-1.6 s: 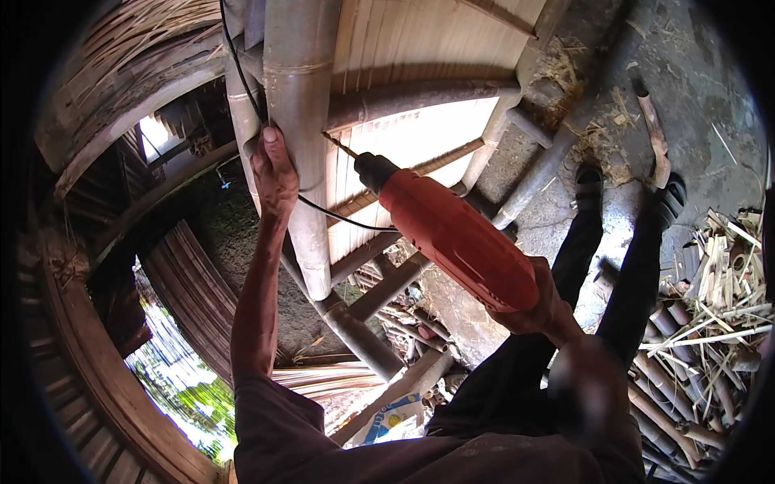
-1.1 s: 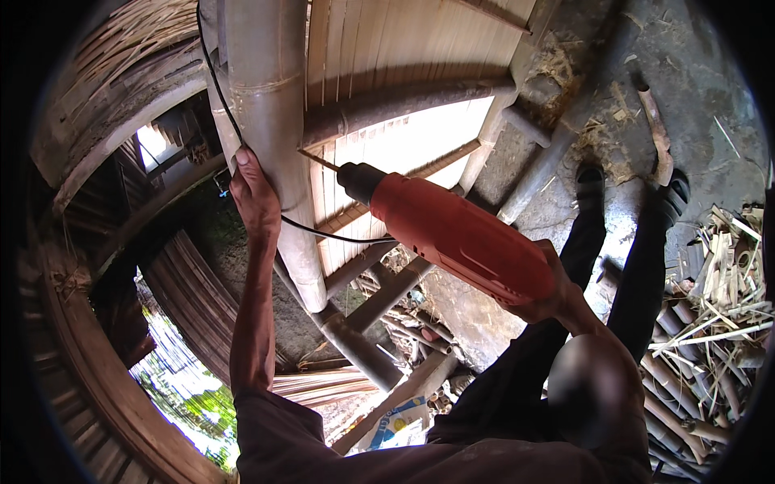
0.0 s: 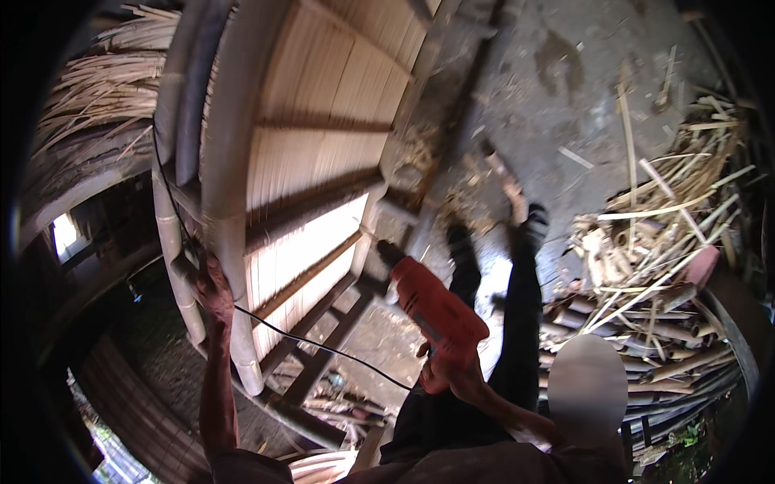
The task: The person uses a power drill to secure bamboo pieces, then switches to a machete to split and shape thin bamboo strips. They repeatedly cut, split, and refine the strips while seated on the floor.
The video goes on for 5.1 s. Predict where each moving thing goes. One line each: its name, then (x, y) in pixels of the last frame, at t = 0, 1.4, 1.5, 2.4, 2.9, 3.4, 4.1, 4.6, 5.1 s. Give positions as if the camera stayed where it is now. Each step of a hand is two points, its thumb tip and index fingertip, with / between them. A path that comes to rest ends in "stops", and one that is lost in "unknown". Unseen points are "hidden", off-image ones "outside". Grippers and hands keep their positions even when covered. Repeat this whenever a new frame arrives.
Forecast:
red corded power drill: (436, 312) hidden hidden hidden hidden hidden outside outside outside

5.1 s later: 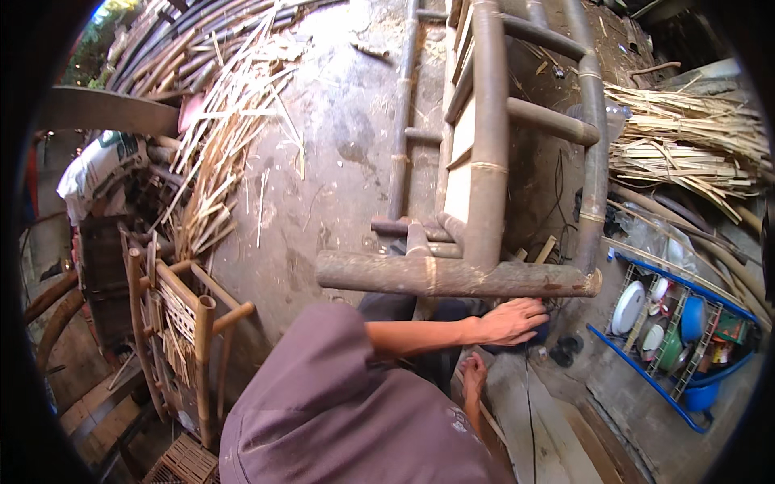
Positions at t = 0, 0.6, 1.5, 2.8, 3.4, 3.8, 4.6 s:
left hand: (533, 334)/(544, 316) (256, 309)/(256, 307) (234, 192)/(234, 199) (293, 146)/(298, 135) unknown
right hand: (471, 358)/(474, 352) (436, 337)/(442, 328) (405, 324)/(419, 342) (367, 291)/(390, 323) (367, 295)/(388, 330) (369, 294)/(390, 332) (376, 283)/(400, 314)

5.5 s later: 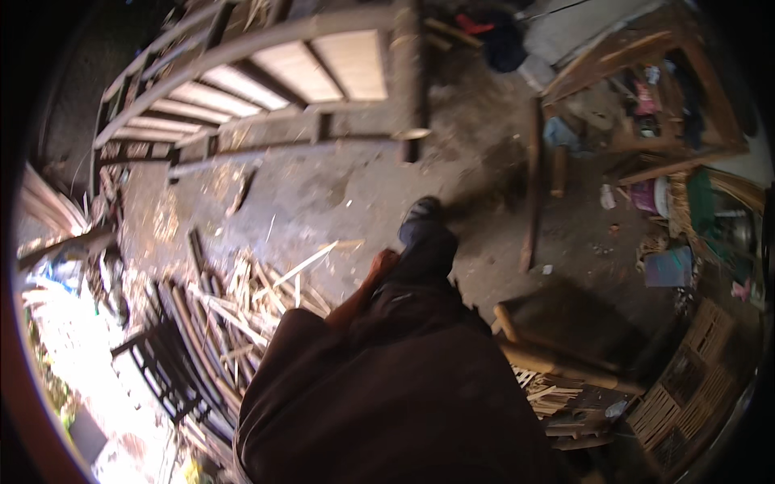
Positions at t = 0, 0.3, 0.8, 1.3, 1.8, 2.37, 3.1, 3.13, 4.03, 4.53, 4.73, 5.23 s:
black-handled machete: hidden hidden hidden hidden hidden (715, 148) (679, 130) (679, 124) (402, 176) (368, 178) (346, 171) (350, 138)
thin bamboo stick: hidden hidden hidden hidden hidden hidden (626, 39) (620, 39) (308, 303) (268, 222) (267, 184) (290, 123)
left hand: (397, 255)/(395, 254) (409, 227)/(406, 227) (445, 143)/(444, 144) (486, 82)/(485, 87) (668, 17)/(669, 17) (698, 36)/(700, 37) (613, 47)/(609, 47) (607, 48)/(603, 48) (313, 298)/(313, 297) (259, 217)/(264, 219) (262, 178)/(265, 177) (290, 119)/(290, 118)
right hand: (498, 370)/(499, 369) (530, 288)/(532, 283) (669, 97)/(663, 97) (698, 32)/(691, 35) (709, 62)/(709, 60) (697, 125)/(703, 136) (658, 145)/(662, 139) (654, 141)/(658, 135) (432, 209)/(439, 193) (384, 208)/(397, 201) (355, 200)/(368, 192) (355, 165)/(362, 156)

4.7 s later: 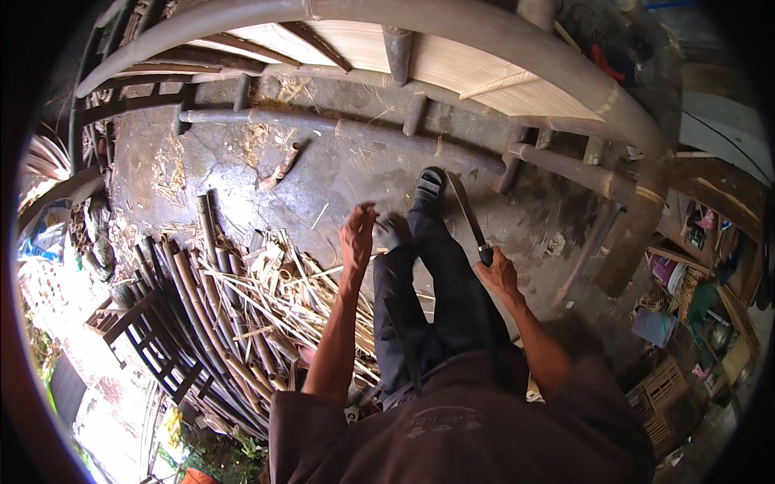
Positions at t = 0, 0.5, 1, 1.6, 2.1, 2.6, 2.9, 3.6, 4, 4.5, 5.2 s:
black-handled machete: (470, 218) (467, 160) (472, 113) (463, 110) (489, 116) (452, 101) (480, 135) (472, 105) (488, 111) (481, 115) (446, 101)
thin bamboo stick: (378, 223) (398, 113) (421, 79) (426, 76) (428, 75) (432, 78) (437, 77) (430, 75) (429, 76) stops
left hand: (372, 214)/(371, 207) (400, 108)/(399, 106) (425, 78)/(427, 76) (432, 74)/(434, 70) (433, 77)/(433, 72) (437, 82)/(440, 76) (437, 83)/(438, 77) (438, 79)/(432, 75) (434, 80)/(428, 77) (435, 77)/(431, 72) (428, 78)/(426, 75)
right hand: (479, 264)/(491, 254) (470, 201)/(479, 191) (463, 150)/(473, 143) (458, 146)/(466, 138) (457, 130)/(469, 124) (463, 133)/(472, 126) (470, 130)/(478, 125) (465, 131)/(474, 124) (462, 124)/(471, 121) (466, 130)/(475, 126) (453, 132)/(463, 125)

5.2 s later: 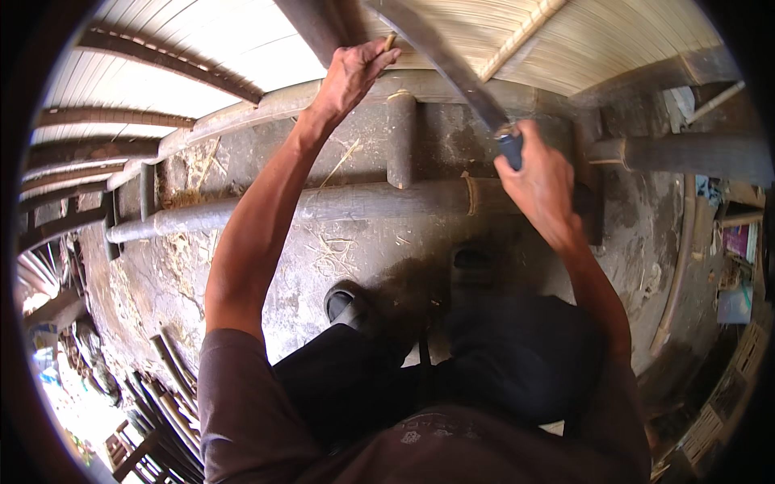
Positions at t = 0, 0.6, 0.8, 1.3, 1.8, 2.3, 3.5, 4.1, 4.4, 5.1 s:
black-handled machete: (458, 75) (570, 64) (441, 79) (502, 68) (511, 75) (467, 60) (522, 63) (511, 118) (492, 159) (473, 186)
thin bamboo stick: (386, 48) (371, 47) (374, 61) (386, 42) (399, 37) (399, 42) (405, 41) (401, 128) (380, 167) (410, 201)
left hand: (398, 44)/(391, 46) (388, 44)/(379, 51) (388, 48)/(381, 54) (400, 43)/(393, 44) (414, 32)/(405, 35) (411, 34)/(404, 36) (416, 39)/(407, 43) (387, 99)/(398, 106) (356, 147)/(370, 147) (378, 203)/(381, 203)
right hand: (499, 144)/(515, 121) (511, 130)/(534, 108) (500, 151)/(512, 127) (519, 157)/(534, 134) (532, 169)/(545, 150) (511, 140)/(527, 117) (513, 137)/(532, 117) (500, 198)/(507, 183) (499, 238)/(507, 219) (485, 244)/(487, 243)

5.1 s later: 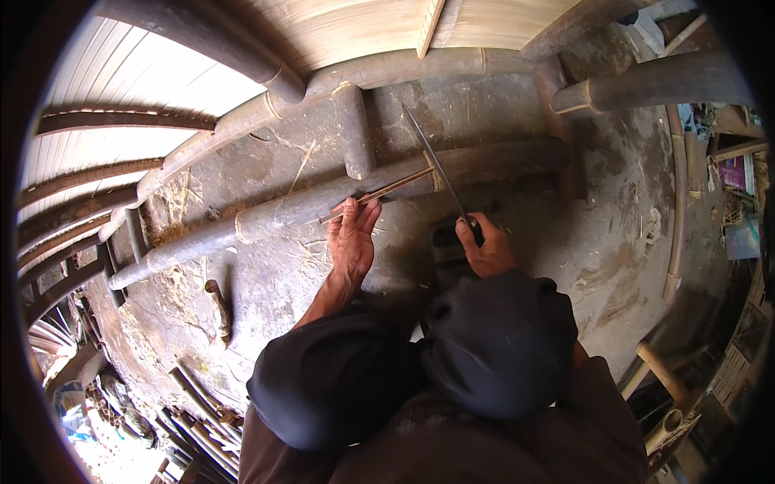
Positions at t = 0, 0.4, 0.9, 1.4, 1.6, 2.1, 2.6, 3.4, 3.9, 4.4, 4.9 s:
black-handled machete: (438, 167) (433, 168) (435, 164) (433, 162) (452, 138) (461, 104) (440, 97) (449, 40) (371, 60) (397, 42) (386, 63)
thin bamboo stick: (379, 194) (383, 197) (383, 195) (383, 197) (366, 186) (317, 41) (331, 43) (340, 41) (336, 56) (339, 47) (310, 56)
left hand: (347, 202)/(351, 201) (356, 207)/(361, 207) (355, 202)/(361, 201) (355, 203)/(363, 201) (338, 192)/(345, 189) (325, 33)/(329, 27) (345, 36)/(339, 36) (350, 37)/(345, 38) (349, 48)/(339, 51) (343, 47)/(343, 49) (322, 53)/(318, 55)
right hand: (460, 224)/(464, 222) (453, 217)/(459, 216) (450, 217)/(451, 224) (448, 208)/(451, 217) (466, 201)/(465, 210) (480, 190)/(490, 141) (478, 181)/(475, 131) (446, 112)/(449, 42) (442, 126)/(417, 73) (444, 125)/(422, 71) (447, 136)/(424, 78)

